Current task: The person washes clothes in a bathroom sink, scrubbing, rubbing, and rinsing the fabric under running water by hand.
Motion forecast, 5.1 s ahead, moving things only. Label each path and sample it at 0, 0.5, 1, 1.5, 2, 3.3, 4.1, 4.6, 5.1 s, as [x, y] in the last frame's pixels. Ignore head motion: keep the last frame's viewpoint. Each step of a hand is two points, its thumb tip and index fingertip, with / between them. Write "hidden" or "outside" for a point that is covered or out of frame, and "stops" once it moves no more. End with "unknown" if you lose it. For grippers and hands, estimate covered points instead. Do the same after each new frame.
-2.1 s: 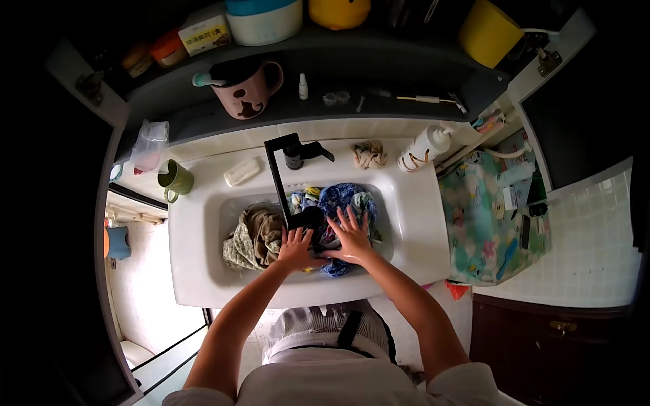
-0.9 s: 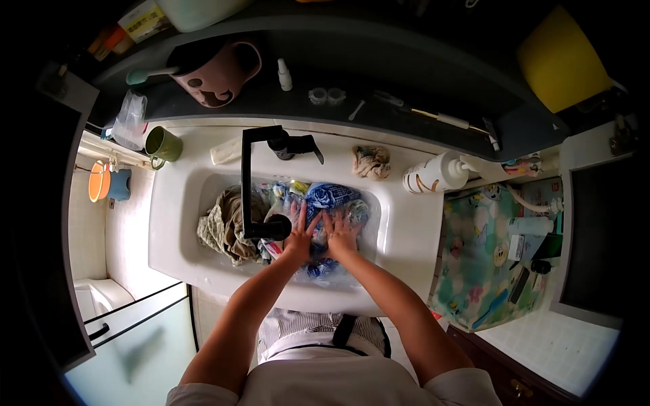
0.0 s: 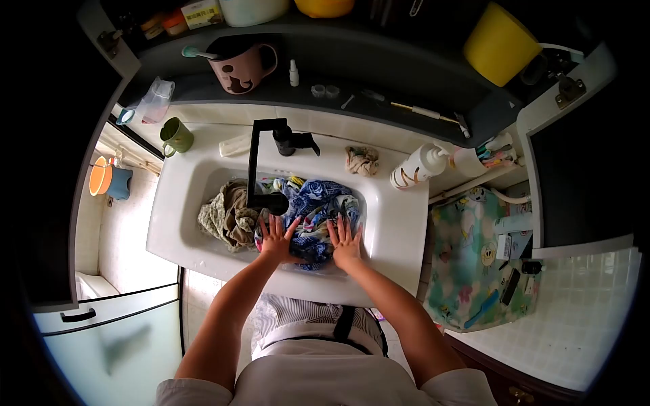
left hand: [304, 264]/[296, 218] [302, 256]/[292, 220] [278, 254]/[276, 221] [263, 240]/[263, 198] [271, 227]/[277, 192] [291, 209]/[301, 193] [247, 236]/[236, 190] [243, 239]/[235, 194] [252, 221]/[241, 190]
right hand: [336, 247]/[330, 221] [331, 243]/[328, 222] [323, 261]/[321, 217] [306, 236]/[301, 206] [305, 240]/[281, 196] [323, 241]/[311, 196] [280, 250]/[268, 209] [254, 251]/[246, 204] [267, 216]/[260, 199]

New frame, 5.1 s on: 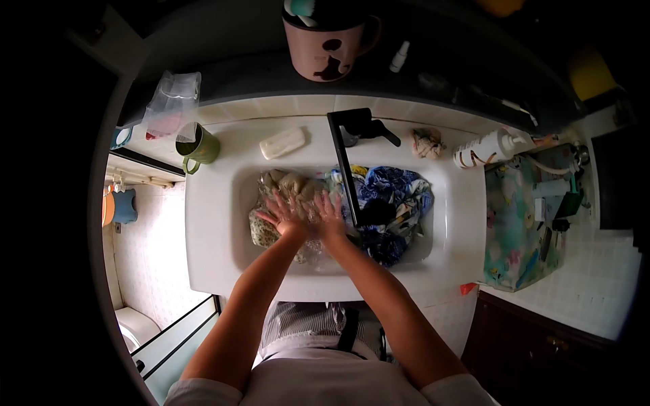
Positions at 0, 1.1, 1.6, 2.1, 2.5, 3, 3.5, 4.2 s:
blue and multicolored patterned clothes: [386, 208] [380, 204] [384, 205] [384, 214] [377, 217] [380, 223] [380, 224] [377, 215]
left hand: [315, 225]/[293, 193] [310, 250]/[281, 204] [295, 235]/[282, 203] [352, 251]/[345, 222] [377, 282]/[371, 250] [362, 244]/[349, 223] [371, 217]/[366, 215] [367, 202]/[362, 192]
right hand: [324, 213]/[313, 197] [354, 238]/[356, 217] [357, 233]/[354, 215] [397, 222]/[422, 215] [402, 227]/[400, 223] [345, 265]/[341, 255] [382, 186]/[391, 192] [373, 181]/[374, 187]

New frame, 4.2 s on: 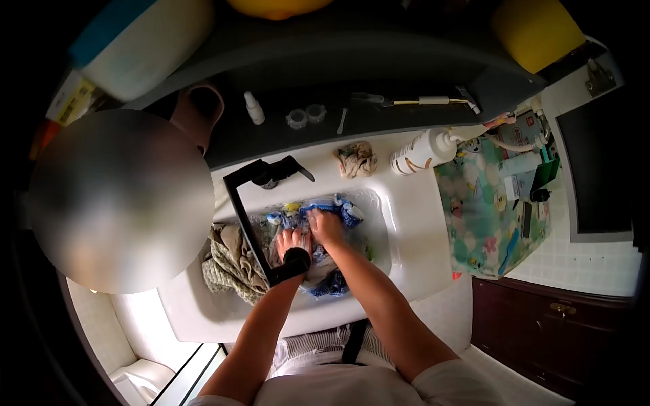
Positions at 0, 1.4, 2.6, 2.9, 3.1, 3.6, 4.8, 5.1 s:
blue and multicolored patterned clothes: [319, 247] [326, 270] [313, 250] [318, 254] [318, 255] [316, 254] [317, 245] [315, 244]
left hand: [307, 235]/[299, 227] [337, 259]/[328, 234] [314, 221]/[311, 219] [309, 231]/[307, 225] [317, 273]/[302, 254] [319, 288]/[301, 262] [329, 240]/[332, 233] [329, 232]/[329, 229]
right hand: [308, 213]/[313, 217] [324, 319]/[329, 309] [317, 211]/[324, 208] [316, 220]/[336, 213] [319, 240]/[340, 220] [326, 293]/[317, 281] [336, 232]/[338, 235] [332, 225]/[338, 223]

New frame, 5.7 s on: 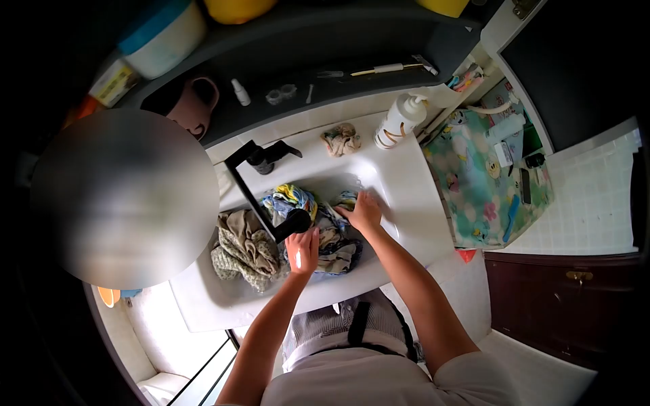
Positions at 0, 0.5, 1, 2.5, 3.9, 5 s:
blue and multicolored patterned clothes: [319, 230] [305, 242] [313, 239] [314, 223] [319, 223] [321, 226]
left hand: [318, 232]/[316, 229] [291, 271]/[292, 263] [320, 241]/[328, 234] [330, 232]/[328, 217] [311, 216]/[309, 203] [298, 210]/[299, 202]
right hand: [341, 207]/[360, 195] [316, 246]/[316, 238] [314, 270]/[315, 262] [289, 197]/[302, 179] [320, 208]/[323, 209] [321, 204]/[325, 196]

